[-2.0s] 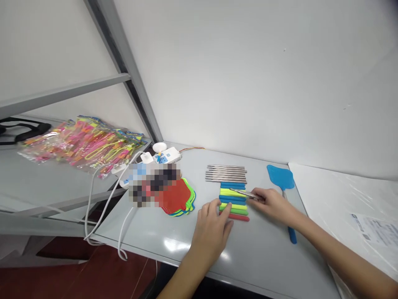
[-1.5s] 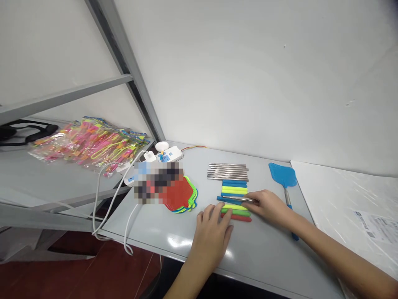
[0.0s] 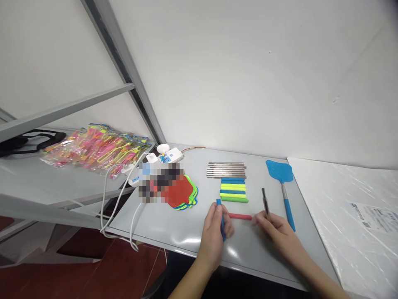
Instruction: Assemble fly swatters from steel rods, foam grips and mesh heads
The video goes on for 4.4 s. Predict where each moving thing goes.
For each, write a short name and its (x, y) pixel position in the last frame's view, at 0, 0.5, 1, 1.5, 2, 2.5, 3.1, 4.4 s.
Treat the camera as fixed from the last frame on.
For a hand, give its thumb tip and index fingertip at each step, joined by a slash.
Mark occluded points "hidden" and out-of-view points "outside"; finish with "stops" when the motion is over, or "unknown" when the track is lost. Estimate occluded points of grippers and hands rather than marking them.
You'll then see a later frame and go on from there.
telescopic steel rod: (266, 208) (261, 214) (275, 195) (268, 194) (262, 198) (253, 203) (251, 205) (218, 205)
blue foam grip: (221, 219) (239, 220) (238, 220) (238, 219) (239, 220) (237, 219) (237, 218) (207, 224)
red foam grip: (239, 217) (239, 217) (239, 217) (239, 217) (239, 217) (239, 217) (239, 217) (230, 210)
left hand: (221, 205)/(226, 215) (241, 223)/(243, 231) (242, 220)/(246, 224) (240, 221)/(241, 230) (242, 221)/(243, 232) (239, 220)/(243, 226) (241, 221)/(242, 229) (217, 216)/(218, 227)
right hand: (256, 215)/(252, 226) (256, 212)/(250, 228) (261, 195)/(254, 204) (252, 196)/(250, 208) (243, 208)/(238, 212) (258, 191)/(250, 201) (251, 199)/(246, 211) (240, 212)/(239, 208)

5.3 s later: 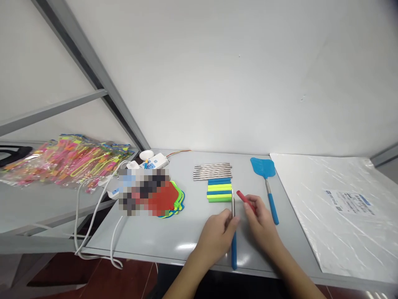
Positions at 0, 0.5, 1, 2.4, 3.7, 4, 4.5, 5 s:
telescopic steel rod: (233, 206) (246, 210) (255, 200) (243, 195) stops
blue foam grip: (234, 246) (238, 224) (245, 226) (240, 216) stops
red foam grip: (245, 200) (255, 199) (264, 191) (206, 164) (208, 260) (212, 273) (213, 257) (205, 239)
telescopic steel rod: hidden hidden hidden (204, 168) (179, 220) (182, 221) (198, 214) (196, 217)
left hand: (239, 218)/(231, 230) (241, 229)/(237, 235) (243, 244)/(240, 237) (177, 221)/(180, 218) (151, 232)/(166, 241) (158, 239)/(172, 249) (198, 236)/(213, 237) (172, 212)/(186, 222)
right hand: (245, 204)/(243, 200) (247, 200)/(250, 208) (257, 192)/(256, 201) (210, 164)/(206, 166) (214, 260)/(209, 262) (218, 273)/(212, 279) (217, 260)/(216, 274) (208, 243)/(209, 257)

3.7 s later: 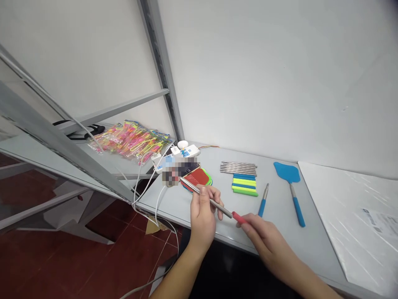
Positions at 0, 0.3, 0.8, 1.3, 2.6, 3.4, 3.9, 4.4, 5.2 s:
red foam grip: (240, 219) (243, 227) (243, 219) (236, 210) (169, 230) (220, 237) (261, 243) (240, 238) (246, 240)
telescopic steel rod: (206, 198) (209, 199) (222, 198) (220, 200) (189, 200) (276, 204) (272, 208) (260, 209) (261, 213)
red mesh swatter head: (198, 178) (198, 178) (198, 178) (198, 178) (205, 185) (327, 172) (310, 175) (283, 175) (291, 178)
left hand: (203, 186)/(211, 197) (209, 191)/(216, 202) (234, 200)/(245, 205) (212, 182)/(222, 191) (178, 198)/(185, 202) (294, 203)/(299, 208) (283, 205)/(294, 218) (261, 206)/(271, 219) (267, 209)/(279, 221)
right hand: (243, 224)/(236, 228) (246, 233)/(239, 239) (246, 224)/(242, 237) (237, 213)/(236, 226) (216, 189)/(209, 185) (320, 185)/(314, 191) (304, 187)/(298, 197) (279, 184)/(275, 196) (287, 189)/(281, 196)

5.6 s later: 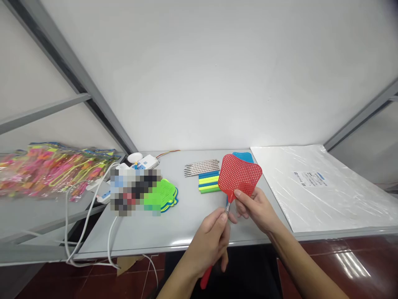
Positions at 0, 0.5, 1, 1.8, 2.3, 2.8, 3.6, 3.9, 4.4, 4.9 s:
red foam grip: (208, 272) (198, 278) (206, 276) hidden hidden (157, 240) (195, 220) (195, 211) (213, 221) (219, 218)
telescopic steel rod: (227, 210) (222, 214) (237, 210) (259, 193) (272, 185) (272, 186) (276, 185) (280, 183) (285, 183) (287, 189)
red mesh swatter head: (239, 176) (236, 181) (253, 181) (306, 145) (341, 138) (352, 144) hidden hidden hidden hidden
left hand: (228, 212)/(237, 219) (223, 216)/(233, 222) (233, 217)/(236, 231) (233, 223)/(228, 238) (226, 221)/(219, 235) (211, 216)/(205, 231) (207, 216)/(206, 222) (192, 212)/(195, 218) (214, 217)/(217, 225) (204, 199)/(214, 207)
right hand: (236, 190)/(243, 206) (233, 197)/(240, 218) (242, 197)/(249, 206) (280, 167)/(273, 171) (280, 177)/(272, 180) (274, 181)/(265, 186) (269, 183)/(262, 190) (281, 178)/(273, 184) (259, 180)/(263, 198) (262, 182)/(260, 206)

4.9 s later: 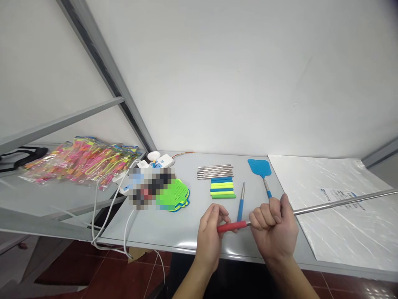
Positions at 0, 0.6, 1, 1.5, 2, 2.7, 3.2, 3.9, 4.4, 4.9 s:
red foam grip: (231, 227) (235, 222) (186, 221) (175, 219) (214, 219) (173, 218) (229, 225) (225, 222) (270, 210) (283, 212)
telescopic steel rod: (314, 208) (309, 196) (296, 209) (292, 211) (302, 209) (252, 209) (259, 207) (251, 207) (277, 187) (278, 182)
red mesh swatter head: hidden hidden hidden (397, 203) outside (350, 197) (300, 181) (289, 183) (287, 159) (274, 156)
left hand: (217, 204)/(226, 215) (230, 217)/(230, 230) (185, 213)/(185, 224) (174, 206)/(173, 216) (208, 208)/(211, 218) (171, 205)/(172, 213) (231, 223)/(234, 227) (226, 218)/(234, 224) (273, 222)/(275, 216) (271, 207)/(271, 207)
right hand: (282, 195)/(278, 222) (270, 192)/(267, 214) (314, 190)/(318, 201) (291, 192)/(284, 196) (261, 194)/(240, 197) (314, 191)/(295, 186) (271, 190)/(249, 190) (286, 181)/(276, 176) (264, 199)/(259, 205) (275, 191)/(270, 187)

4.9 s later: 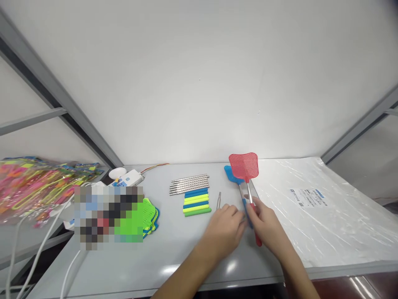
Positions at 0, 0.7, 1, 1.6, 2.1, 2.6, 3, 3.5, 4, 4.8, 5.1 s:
telescopic steel rod: (219, 201) (219, 201) (219, 201) (219, 201) (219, 201) (219, 201) (219, 201) (219, 201) (219, 201) (187, 217) (156, 225)
blue foam grip: (214, 235) (214, 235) (214, 235) (214, 235) (214, 235) (214, 235) (214, 235) (214, 235) (214, 235) (197, 232) (169, 229)
red foam grip: (256, 226) (252, 206) hidden hidden hidden hidden hidden (234, 216) stops
telescopic steel rod: (250, 193) (245, 195) (243, 190) (247, 190) (244, 190) (235, 191) (236, 191) (237, 196) stops
red mesh swatter head: (244, 166) (238, 173) (237, 172) (243, 174) (239, 173) (229, 172) (230, 173) (232, 177) stops
blue fly swatter: (241, 192) (241, 192) (241, 192) (241, 192) (241, 191) (231, 192) (230, 193) (231, 197) stops
left hand: (244, 223)/(245, 222) (228, 219)/(232, 222) (225, 217)/(229, 219) (226, 218)/(230, 220) (226, 218)/(230, 220) (226, 219)/(230, 222) (222, 217)/(227, 219) (195, 235)/(201, 235) (164, 241)/(170, 238) (124, 247)/(134, 234) (124, 246)/(133, 235)
right hand: (247, 204)/(244, 199) (248, 203)/(246, 198) (247, 196)/(245, 190) (250, 196)/(249, 192) (243, 196)/(246, 192) (236, 195)/(236, 191) (236, 195)/(239, 194) (218, 207)/(225, 216) (215, 214)/(224, 225) (189, 232)/(191, 238) (158, 233)/(162, 231)

